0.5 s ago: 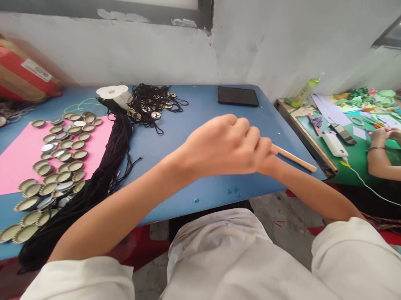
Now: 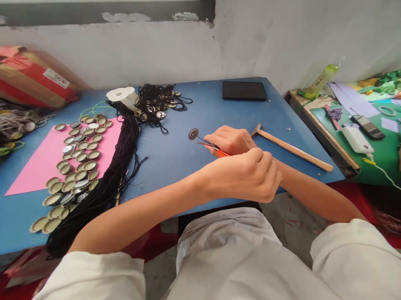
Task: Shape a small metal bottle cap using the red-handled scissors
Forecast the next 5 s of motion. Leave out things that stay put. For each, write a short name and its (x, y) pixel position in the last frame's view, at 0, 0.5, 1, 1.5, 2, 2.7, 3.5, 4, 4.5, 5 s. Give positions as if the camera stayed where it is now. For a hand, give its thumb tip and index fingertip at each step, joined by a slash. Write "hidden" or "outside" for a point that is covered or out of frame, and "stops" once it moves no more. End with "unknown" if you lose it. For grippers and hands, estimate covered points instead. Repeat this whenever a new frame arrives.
scissors with red and yellow handles: (216, 149) (240, 131) (239, 137) (233, 137) (238, 136) (237, 147) (240, 151) (237, 151) (236, 152) (235, 160)
small metal bottle cap: (194, 133) (216, 112) (208, 128) (203, 129) (208, 135) (207, 131) (211, 136) (210, 131) (209, 134) (209, 140)
right hand: (208, 147)/(208, 151) (227, 125)/(221, 128) (220, 134)/(221, 140) (219, 147)/(221, 145) (215, 137)/(214, 138) (215, 142)/(210, 141) (224, 145)/(220, 147) (224, 140)/(215, 139) (222, 143)/(216, 144) (224, 145)/(219, 148)

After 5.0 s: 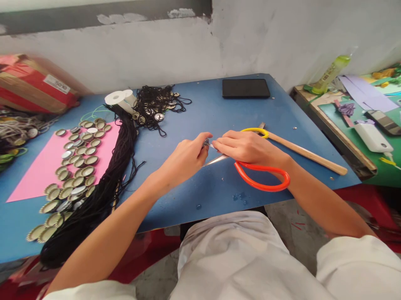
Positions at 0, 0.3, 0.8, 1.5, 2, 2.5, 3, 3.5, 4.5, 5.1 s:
small metal bottle cap: (207, 142) (207, 147) (207, 148) (208, 144) (209, 146) (207, 140) (208, 140) (207, 138) (205, 136) (205, 135)
left hand: (206, 147)/(213, 137) (205, 152)/(216, 145) (209, 155)/(217, 155) (207, 149)/(214, 143) (208, 151)/(214, 150) (207, 145)/(208, 144) (207, 147)/(205, 158) (207, 145)/(212, 143) (204, 146)/(210, 139) (202, 141)/(210, 135)
right hand: (224, 147)/(219, 150) (225, 150)/(218, 153) (225, 152)/(212, 155) (226, 146)/(222, 148) (226, 146)/(224, 151) (224, 145)/(219, 145) (223, 148)/(219, 147) (224, 147)/(218, 148) (218, 150)/(209, 145) (218, 150)/(210, 144)

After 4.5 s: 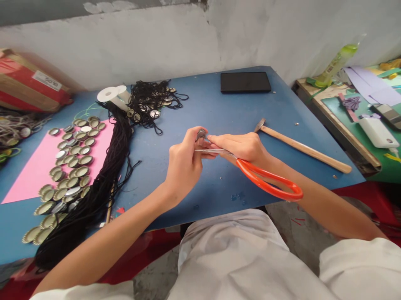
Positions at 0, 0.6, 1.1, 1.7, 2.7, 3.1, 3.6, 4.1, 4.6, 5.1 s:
scissors with red and yellow handles: (237, 160) (242, 165) (243, 152) (246, 141) (240, 145) (239, 157) (236, 168) (238, 156) (232, 170) (236, 174)
small metal bottle cap: (201, 134) (201, 132) (198, 135) (201, 134) (195, 131) (195, 133) (196, 133) (199, 134) (202, 138) (208, 142)
left hand: (201, 145)/(207, 137) (198, 140)/(207, 133) (201, 137)/(206, 134) (206, 140)/(207, 129) (200, 136)/(202, 127) (200, 139)/(202, 133) (201, 138)/(204, 134) (202, 141)/(206, 132) (206, 146)/(209, 139) (201, 160)/(214, 143)
right hand: (215, 149)/(206, 143) (215, 149)/(206, 142) (210, 142)/(210, 157) (218, 130)/(214, 141) (207, 136)/(200, 142) (205, 142)/(201, 154) (210, 149)/(197, 142) (208, 142)/(203, 153) (217, 154)/(207, 151) (224, 151)/(214, 146)

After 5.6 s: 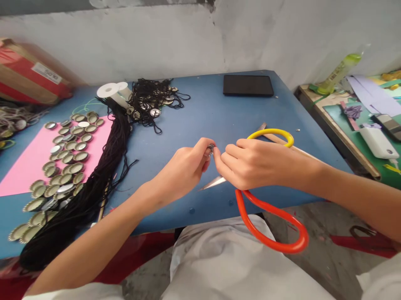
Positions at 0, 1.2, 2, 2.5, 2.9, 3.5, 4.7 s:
scissors with red and yellow handles: (240, 188) (242, 177) (239, 162) (246, 140) (251, 130) (252, 128) (241, 160)
small metal bottle cap: (211, 148) hidden (208, 140) (204, 134) (210, 128) (212, 128) (213, 130)
left hand: (202, 159)/(214, 154) (202, 164)/(206, 166) (204, 150)/(210, 132) (210, 145)/(209, 125) (210, 144)/(202, 103) (205, 115)/(214, 87) (205, 122)/(213, 123)
right hand: (229, 158)/(220, 155) (228, 154)/(241, 162) (227, 145)/(216, 143) (216, 142)/(210, 144) (224, 129)/(220, 137) (227, 126)/(223, 136) (225, 141)/(214, 134)

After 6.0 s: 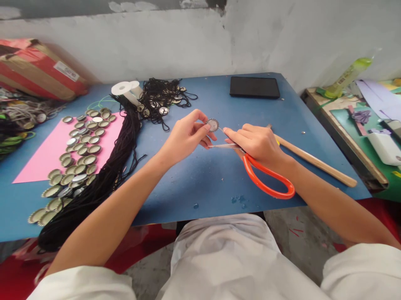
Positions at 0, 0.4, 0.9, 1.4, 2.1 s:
scissors with red and yellow handles: (243, 154) (244, 155) (243, 155) (249, 145) (249, 139)
left hand: (216, 128)/(207, 127) (218, 129)/(213, 126) (217, 130)/(215, 125) (212, 129)/(213, 126) (235, 133)/(235, 153)
right hand: (227, 140)/(222, 133) (226, 142)/(222, 133) (227, 141)/(222, 134) (227, 137)/(222, 140) (240, 124)/(237, 121)

